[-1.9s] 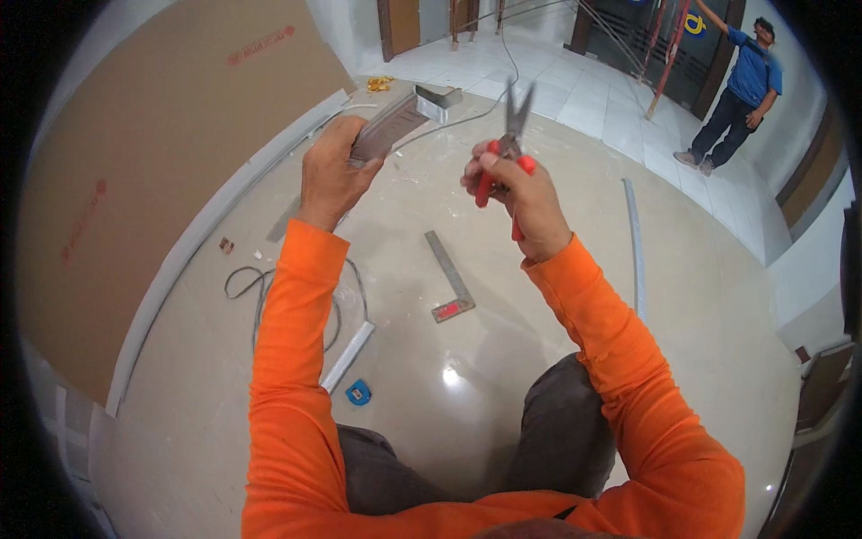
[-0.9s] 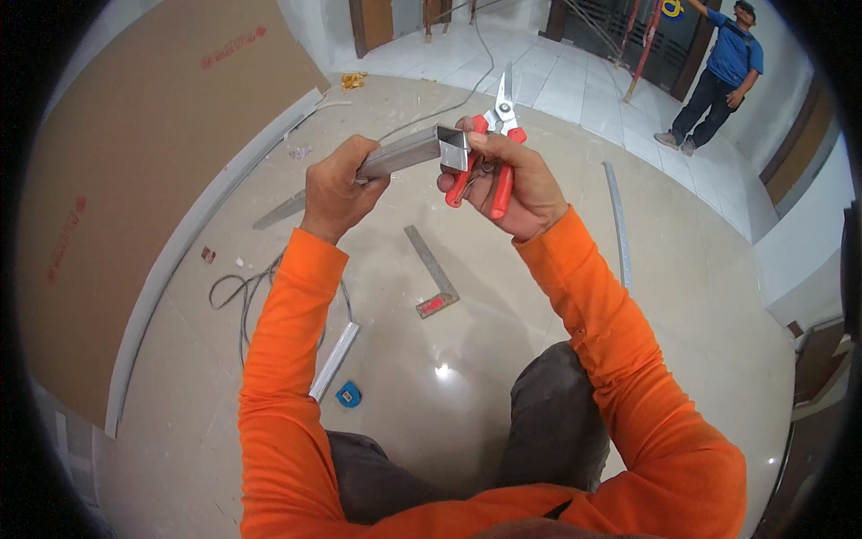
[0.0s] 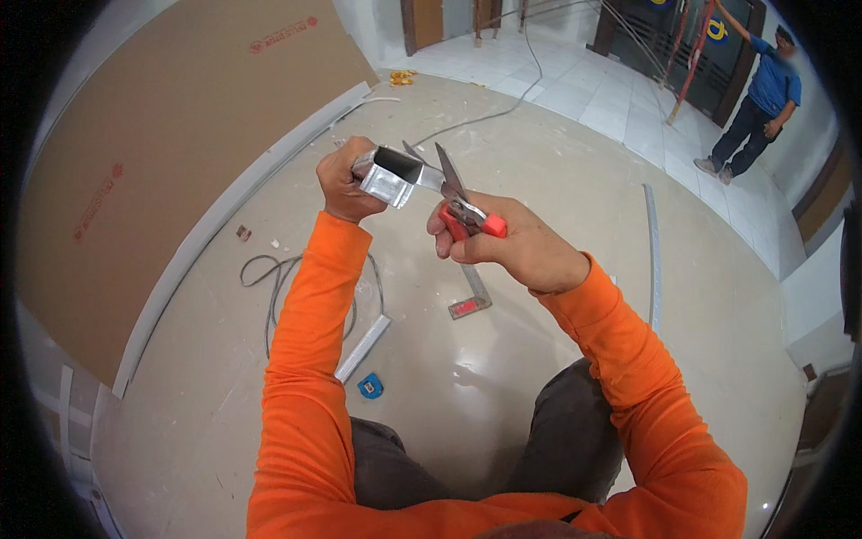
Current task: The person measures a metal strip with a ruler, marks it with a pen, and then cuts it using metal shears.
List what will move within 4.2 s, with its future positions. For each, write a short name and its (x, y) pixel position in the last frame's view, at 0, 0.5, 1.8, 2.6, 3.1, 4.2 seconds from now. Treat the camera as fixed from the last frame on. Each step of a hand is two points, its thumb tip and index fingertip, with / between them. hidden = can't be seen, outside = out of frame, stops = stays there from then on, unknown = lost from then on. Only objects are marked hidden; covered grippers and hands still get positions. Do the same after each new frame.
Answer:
hollow silver metal channel: (384, 172) (379, 165) (395, 154) (399, 155) stops
red-handled metal shears: (462, 206) (469, 197) (462, 198) (466, 200) (471, 200) (475, 193)
left hand: (398, 160)/(378, 162) (391, 154)/(374, 160) (409, 153)/(393, 147) (409, 154)/(397, 150) (411, 156)/(399, 151) (412, 160)/(404, 153)
right hand: (457, 248)/(444, 237) (452, 237)/(467, 251) (448, 229)/(438, 235) (454, 213)/(438, 241) (457, 215)/(469, 252) (474, 195)/(446, 235)

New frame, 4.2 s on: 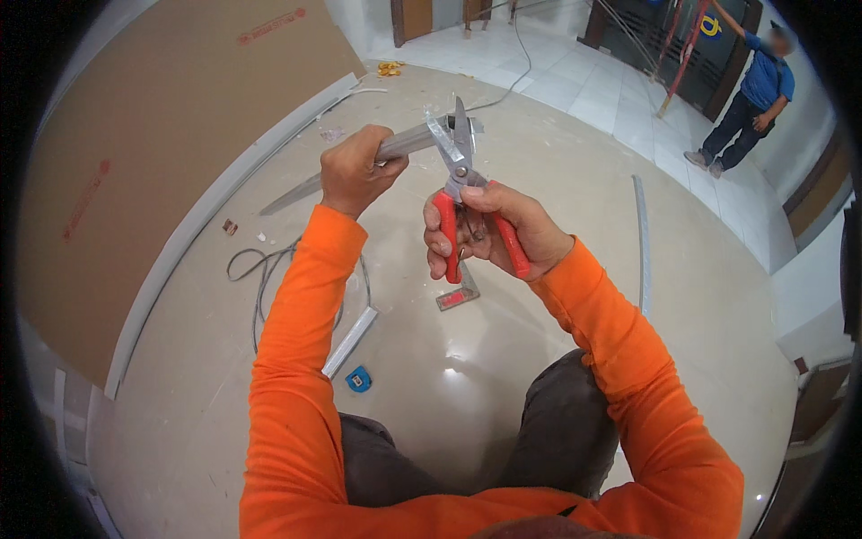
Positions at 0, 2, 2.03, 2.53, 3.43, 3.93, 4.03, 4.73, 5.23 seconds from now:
hollow silver metal channel: (391, 147) (307, 211) (305, 213) (395, 141) (324, 157) (339, 157) (334, 157) (353, 178) (365, 186)
red-handled metal shears: (463, 181) (556, 127) (555, 128) (507, 141) (432, 202) (453, 240) (432, 274) stops
left hand: (399, 149)/(390, 142) (402, 150)/(392, 133) (403, 151)/(394, 134) (416, 161)/(406, 161) (259, 104)/(290, 103) (297, 106)/(325, 104) (289, 111)/(317, 109) (322, 129)/(336, 139) (326, 132)/(335, 141)
right hand: (462, 183)/(433, 224) (528, 135)/(538, 132) (525, 139)/(536, 131) (507, 158)/(515, 149) (410, 234)/(413, 235) (436, 242)/(434, 212) (432, 261)/(421, 232) (435, 283)/(417, 249) (432, 281)/(411, 248)

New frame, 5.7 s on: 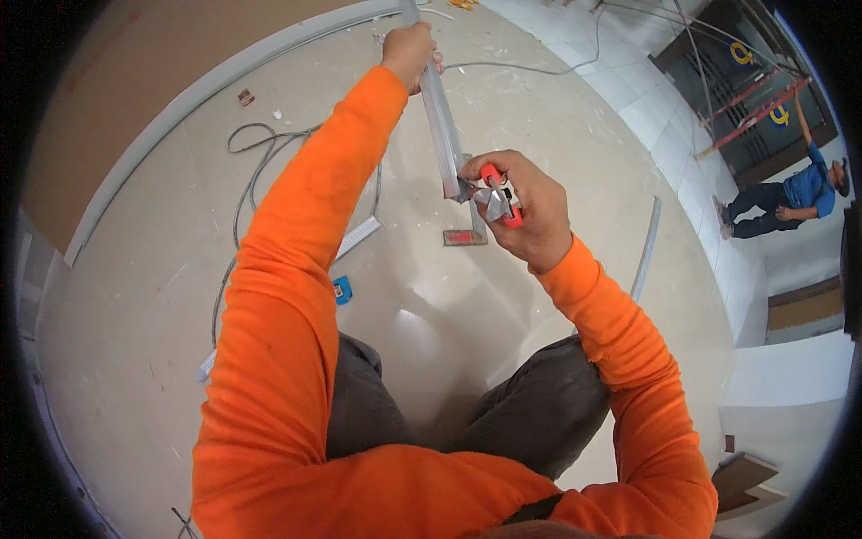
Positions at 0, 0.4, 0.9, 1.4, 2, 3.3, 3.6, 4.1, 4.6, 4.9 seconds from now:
hollow silver metal channel: (432, 94) (449, 93) (417, 60) (396, 57) (406, 45) (414, 57) (422, 60) (430, 73) (384, 37) (421, 11)
red-handled metal shears: (494, 198) (493, 176) (494, 171) (513, 156) (496, 175) (520, 153) (513, 151) (515, 144) (553, 128) (592, 124)
left hand: (428, 21)/(429, 34) (468, 27)/(466, 39) (412, 11)/(425, 29) (376, 8)/(404, 16) (380, 1)/(413, 1) (385, 6)/(410, 15) (403, 7)/(423, 19) (418, 22)/(438, 35) outside outside
right hand: (481, 196)/(478, 165) (462, 200)/(466, 182) (472, 194)/(476, 161) (490, 170)/(494, 157) (478, 187)/(497, 142) (491, 159)/(498, 136) (476, 163)/(482, 144) (466, 171)/(469, 153) (509, 138)/(508, 119) (554, 116)/(546, 104)

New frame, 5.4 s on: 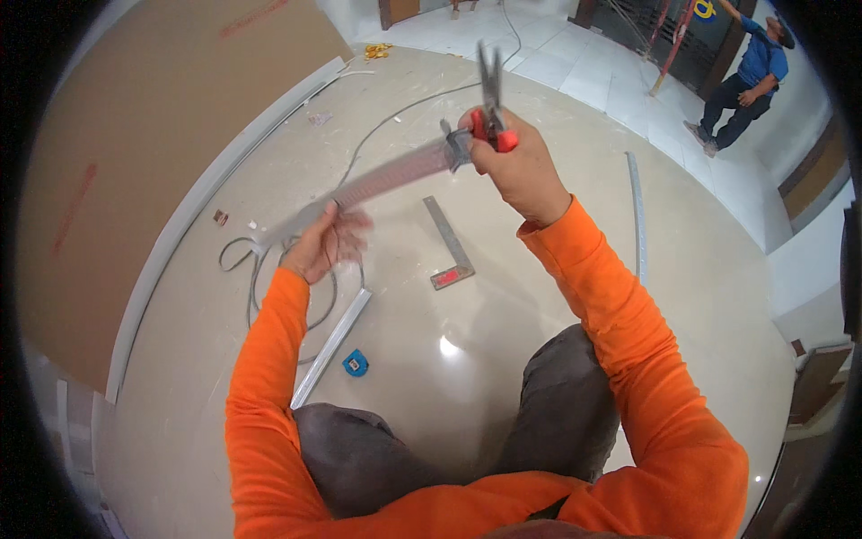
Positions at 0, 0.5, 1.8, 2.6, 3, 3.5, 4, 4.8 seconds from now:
hollow silver metal channel: (357, 191) (415, 190) (424, 127) (427, 124) (416, 127) (415, 136) (407, 166) (384, 192)
red-handled metal shears: (493, 117) (489, 129) (503, 121) (517, 115) (506, 122) (501, 132) (484, 143) (481, 146)
left hand: (338, 207)/(358, 219) (422, 208)/(405, 181) (436, 130)/(425, 125) (448, 133)/(434, 115) (441, 152)/(431, 139) (438, 167)/(423, 160) (440, 197)/(425, 197) (410, 224)/(398, 214)
right hand: (472, 141)/(469, 132) (465, 155)/(464, 146) (513, 143)/(514, 119) (509, 129)/(525, 119) (500, 133)/(518, 129) (492, 145)/(506, 139) (477, 163)/(486, 146) (466, 166)/(466, 151)

